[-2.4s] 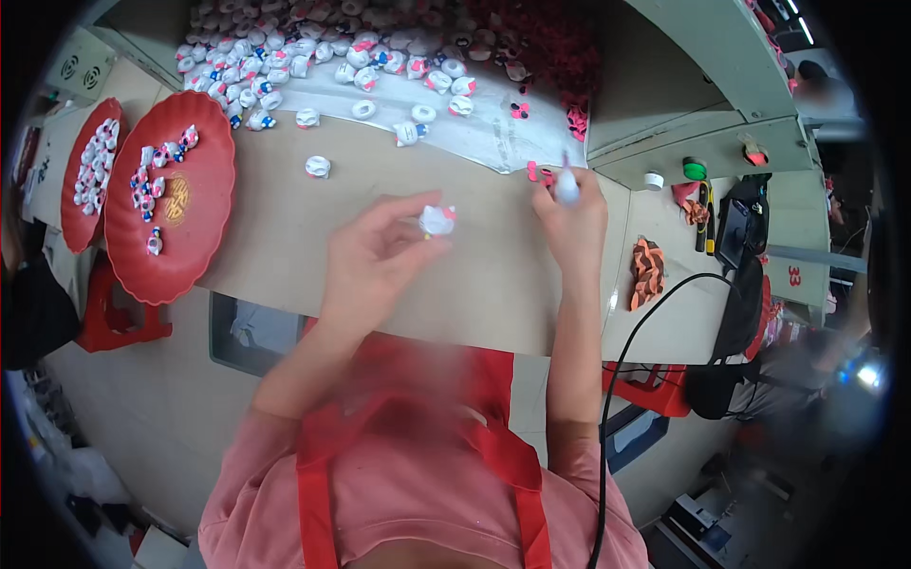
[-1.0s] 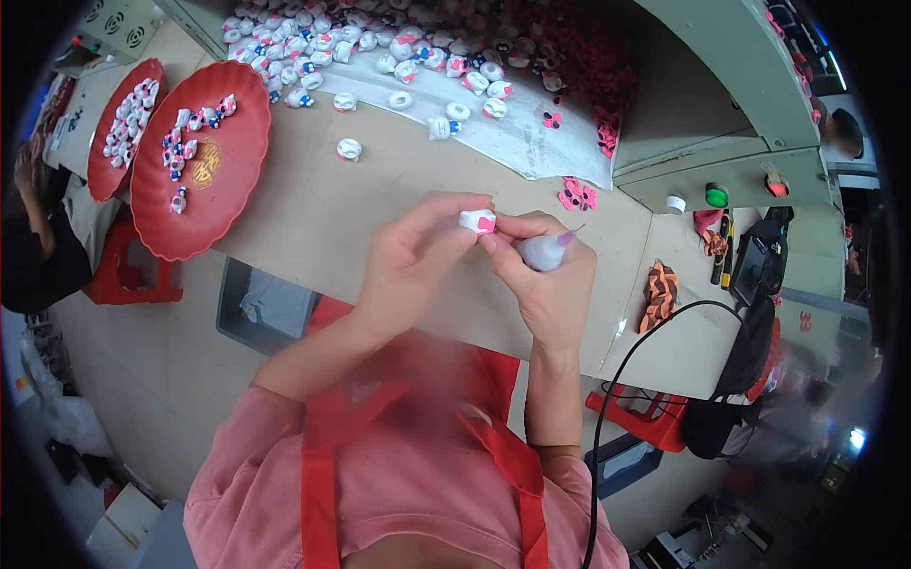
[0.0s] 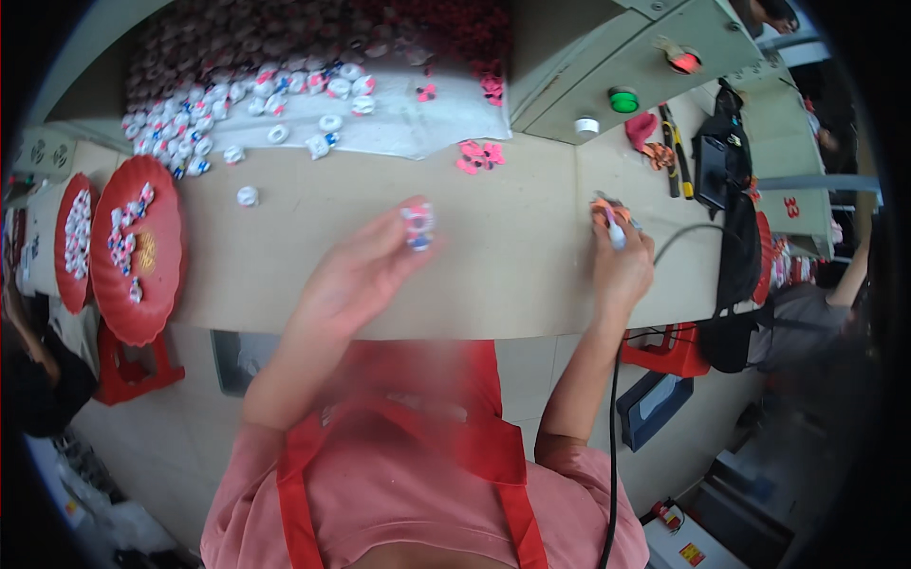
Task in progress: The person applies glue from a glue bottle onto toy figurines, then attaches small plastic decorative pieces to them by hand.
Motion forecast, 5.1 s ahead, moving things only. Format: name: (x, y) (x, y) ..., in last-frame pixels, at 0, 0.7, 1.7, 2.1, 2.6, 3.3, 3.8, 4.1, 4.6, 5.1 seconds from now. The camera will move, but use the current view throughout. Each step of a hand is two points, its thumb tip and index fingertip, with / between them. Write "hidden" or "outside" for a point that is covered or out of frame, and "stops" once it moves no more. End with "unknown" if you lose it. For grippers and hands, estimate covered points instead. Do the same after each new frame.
glue bottle with purple nozzle: (615, 232) (569, 231) (429, 302) (419, 304) (431, 298) (442, 251) (492, 189) (449, 251) (435, 245) (430, 246)
orange and black striped cloth: (609, 215) (525, 217) (593, 201) stops
white cat figurine: (417, 225) (197, 233) hidden hidden hidden hidden hidden hidden hidden hidden
white cat figurine: (320, 144) (320, 144) (325, 225) (334, 229) (338, 226) (331, 220) (356, 228) (385, 228) (359, 234) (361, 238)
small pink and black plastic piece: hidden hidden hidden hidden hidden hidden (474, 177) (389, 245) hidden hidden
left hand: (385, 215)/(414, 202) (207, 249)/(207, 224) (330, 253)/(325, 195) (335, 261)/(328, 210) (335, 253)/(334, 203) (332, 245)/(335, 198) (352, 250)/(352, 206) (379, 254)/(381, 207) (353, 249)/(359, 209) (356, 253)/(358, 216)
right hand: (605, 227)/(617, 220) (536, 218)/(541, 199) (403, 296)/(418, 259) (397, 293)/(404, 268) (409, 288)/(413, 263) (431, 256)/(445, 232) (476, 189)/(487, 183) (407, 250)/(410, 238) (381, 248)/(391, 229) (380, 251)/(389, 235)

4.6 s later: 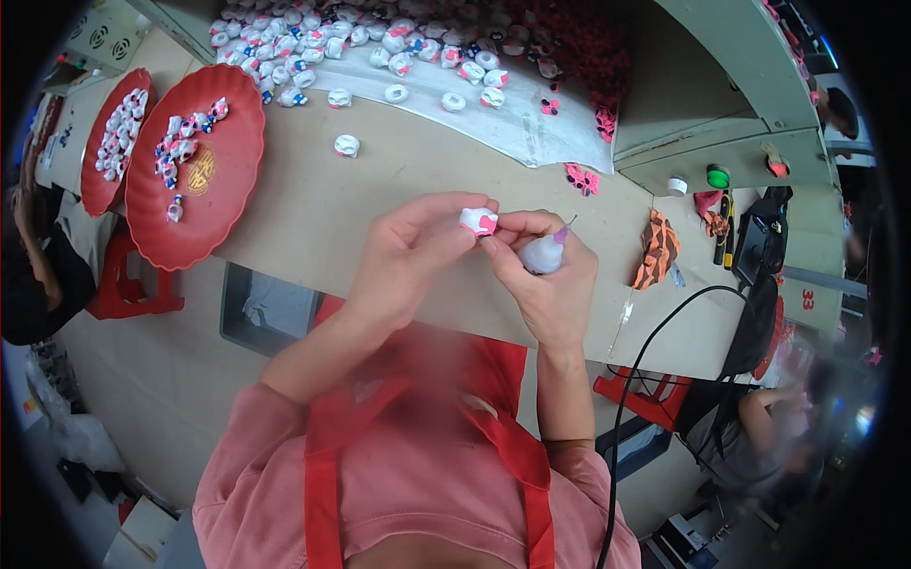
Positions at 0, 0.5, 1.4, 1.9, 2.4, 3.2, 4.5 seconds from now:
glue bottle with purple nozzle: (542, 253) (535, 252) (497, 221) (545, 246) (592, 286) (615, 257) (623, 271)
white cat figurine: hidden hidden hidden (403, 44) (473, 192) (515, 218) (577, 245)
left hand: (467, 234)/(481, 197) (465, 238)/(474, 202) (240, 125)/(233, 103) (407, 50)/(408, 32) (464, 213)/(471, 173) (507, 202)/(530, 198) (566, 227)/(579, 213)
right hand: (491, 241)/(503, 225) (485, 243)/(497, 229) (439, 216)/(446, 210) (515, 245)/(540, 208) (560, 276)/(586, 241) (606, 263)/(619, 239) (608, 270)/(624, 264)

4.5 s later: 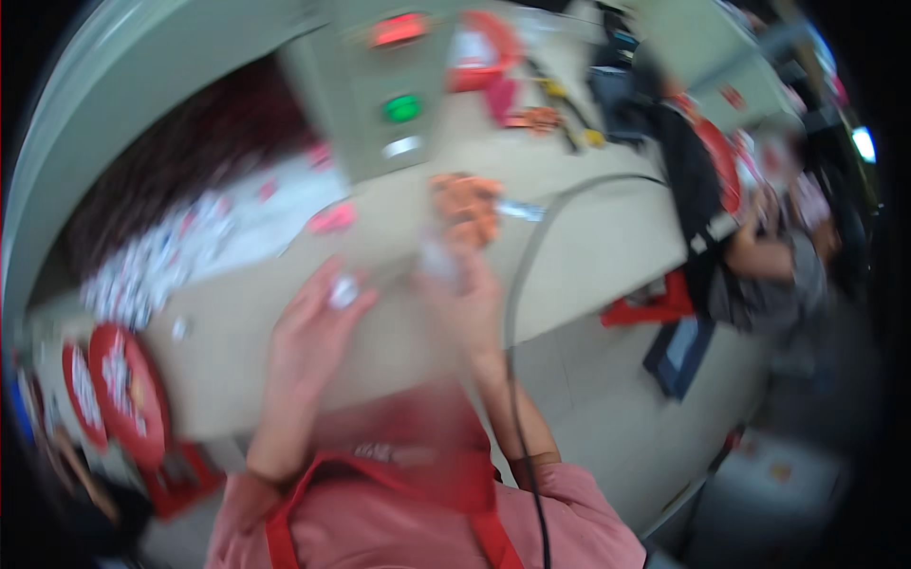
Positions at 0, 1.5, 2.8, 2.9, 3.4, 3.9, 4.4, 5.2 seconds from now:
glue bottle with purple nozzle: (438, 260) (423, 249) (323, 411) (319, 415) (306, 418) (317, 410) (326, 405) (367, 210)
left hand: (308, 294)/(331, 261) (115, 285)/(112, 263) (264, 363)/(238, 337) (264, 363)/(238, 341) (261, 363)/(239, 341) (268, 362)/(246, 332) (261, 361)/(243, 331) (251, 365)/(239, 336)
right hand: (419, 274)/(435, 253) (408, 268)/(424, 247) (306, 414)/(314, 382) (300, 416)/(308, 387) (286, 410)/(292, 387) (299, 402)/(298, 382) (312, 392)/(298, 382) (356, 224)/(374, 210)

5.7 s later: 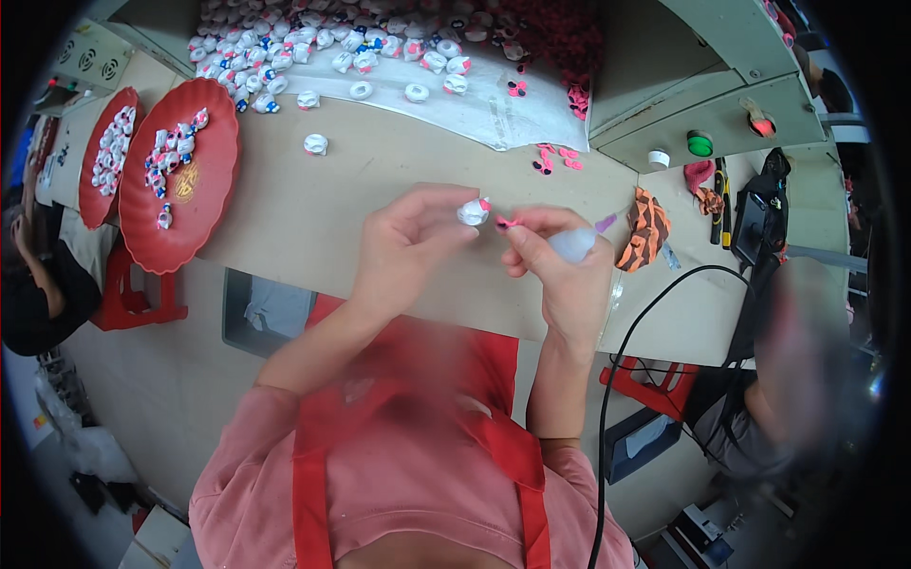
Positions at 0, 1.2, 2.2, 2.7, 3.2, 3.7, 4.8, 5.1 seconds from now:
glue bottle with purple nozzle: (572, 243) (536, 244) (518, 233) (537, 310) (523, 301) (520, 311) (549, 231) (569, 173)
white cat figurine: (316, 144) (316, 144) (391, 178) (431, 202) (429, 201) (429, 200) (417, 187) (435, 207)
left hand: (465, 231)/(470, 194) (447, 223)/(455, 192) (389, 185)/(404, 156) (432, 225)/(430, 181) (429, 225)/(425, 181) (426, 224)/(424, 183) (420, 212)/(414, 167) (428, 228)/(432, 183)
right hand: (518, 229)/(519, 209) (480, 228)/(488, 220) (498, 249)/(521, 207) (510, 300)/(536, 271) (494, 287)/(517, 261) (493, 293)/(513, 268) (542, 234)/(556, 210) (549, 180)/(562, 176)

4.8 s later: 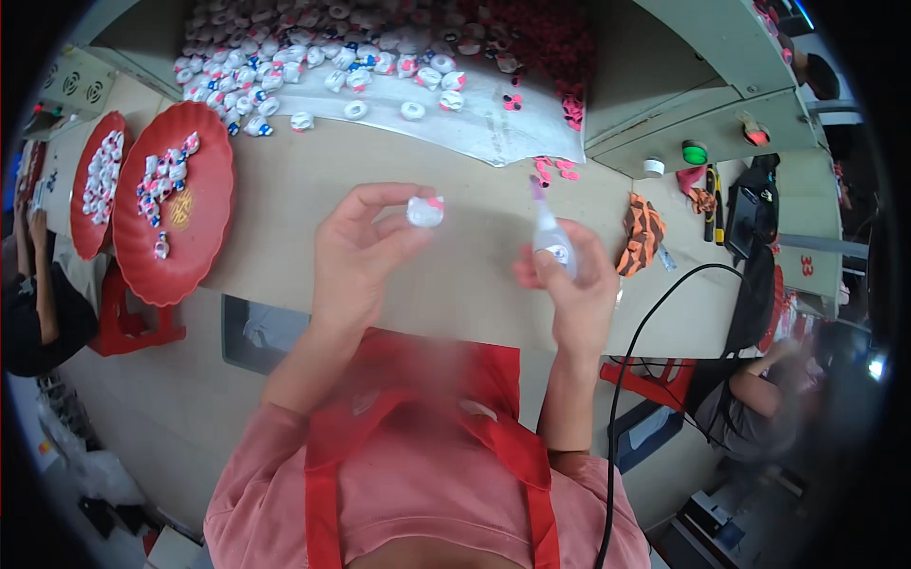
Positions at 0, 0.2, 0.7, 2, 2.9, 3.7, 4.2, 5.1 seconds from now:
glue bottle with purple nozzle: (552, 246) (568, 184) (537, 261) (446, 232) (552, 253) (560, 321) (560, 316) (572, 322)
white cat figurine: (424, 211) (441, 230) (477, 231) (114, 150) hidden hidden hidden hidden
white cat figurine: (258, 127) (258, 127) (258, 127) (258, 127) (406, 195) (466, 223) (468, 222) (483, 227)
small pink and black plastic piece: (539, 182) (539, 181) (475, 243) hidden hidden hidden hidden hidden
left hand: (428, 236)/(419, 189) (436, 251)/(437, 204) (460, 245)/(466, 208) (115, 159)/(112, 148) (399, 199)/(402, 159) (455, 249)/(458, 196) (454, 241)/(459, 193) (460, 240)/(473, 196)
right hand: (546, 250)/(558, 225) (548, 192)/(560, 187) (492, 250)/(497, 243) (391, 227)/(395, 219) (519, 262)/(546, 221) (532, 303)/(553, 285) (532, 294)/(554, 278) (544, 301)/(564, 288)

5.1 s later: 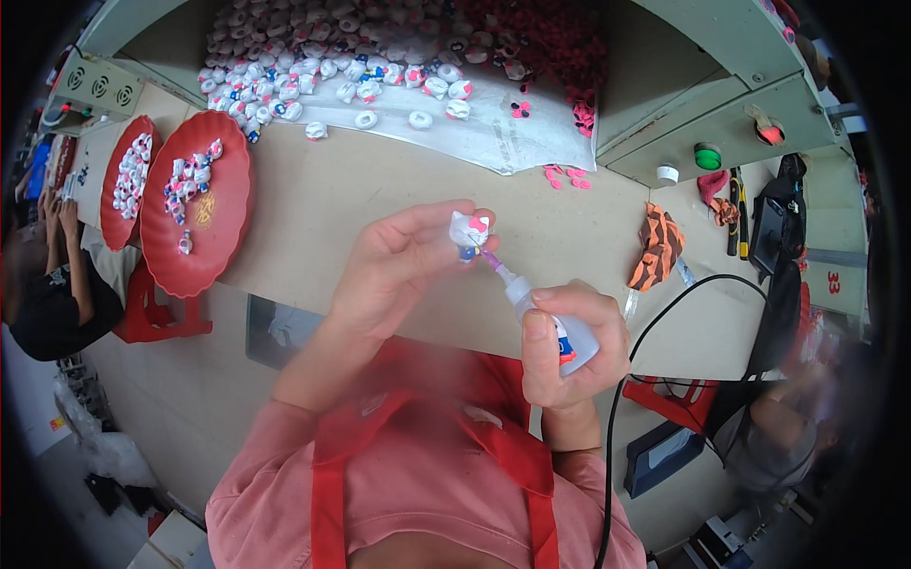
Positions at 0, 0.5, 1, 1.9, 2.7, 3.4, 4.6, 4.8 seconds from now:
glue bottle with purple nozzle: (557, 331) (546, 281) (570, 196) (541, 264) (543, 261) (560, 287) (556, 268) (563, 332)
orange and black striped cloth: (656, 248) (656, 248) (656, 248) (656, 248) (656, 248) (515, 237) (672, 251) (672, 251)
white cat figurine: (468, 232) (440, 207) (454, 232) (452, 242) (478, 241) hidden (199, 209) (199, 209)
white cat figurine: hidden hidden hidden hidden hidden hidden (451, 206) (476, 230)
small pink and black plastic piece: hidden hidden (553, 188) (471, 251) hidden hidden hidden hidden
left hand: (451, 245)/(467, 203) (426, 224)/(446, 193) (448, 252)/(461, 212) (460, 258)/(466, 215) (468, 255)/(479, 223) (499, 258)/(523, 241) (431, 216)/(443, 186) (463, 248)/(467, 205)
right hand: (530, 309)/(547, 295) (530, 270)/(542, 246) (553, 195)/(568, 185) (487, 255)/(494, 247) (493, 256)/(502, 241) (532, 280)/(539, 257) (547, 278)/(567, 241) (537, 318)/(564, 289)

